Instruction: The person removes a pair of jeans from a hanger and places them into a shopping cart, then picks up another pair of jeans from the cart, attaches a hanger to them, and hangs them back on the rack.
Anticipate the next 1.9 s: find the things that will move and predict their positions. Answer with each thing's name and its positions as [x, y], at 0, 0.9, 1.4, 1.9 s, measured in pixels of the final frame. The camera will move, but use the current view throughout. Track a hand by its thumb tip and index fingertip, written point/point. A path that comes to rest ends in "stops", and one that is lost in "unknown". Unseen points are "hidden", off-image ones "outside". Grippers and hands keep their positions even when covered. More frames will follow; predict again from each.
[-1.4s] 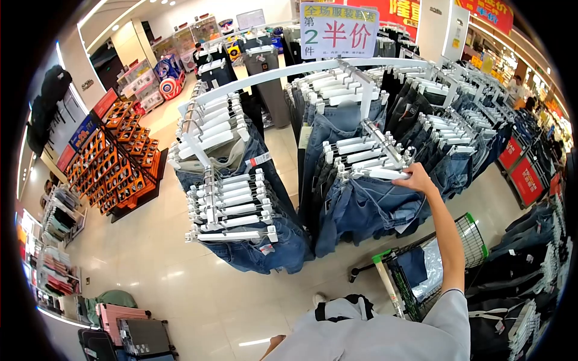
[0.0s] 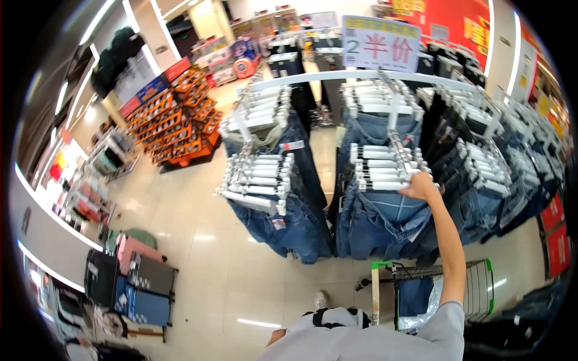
shopping cart with green trim: [432, 293] [432, 293] [426, 307] [409, 310]
left hand: [287, 326]/[288, 326] [276, 347]/[276, 349] [246, 304]/[250, 306] [228, 348]/[227, 349]
right hand: [400, 189]/[411, 183] [382, 305]/[385, 307] [372, 317]/[380, 320] [353, 318]/[362, 323]

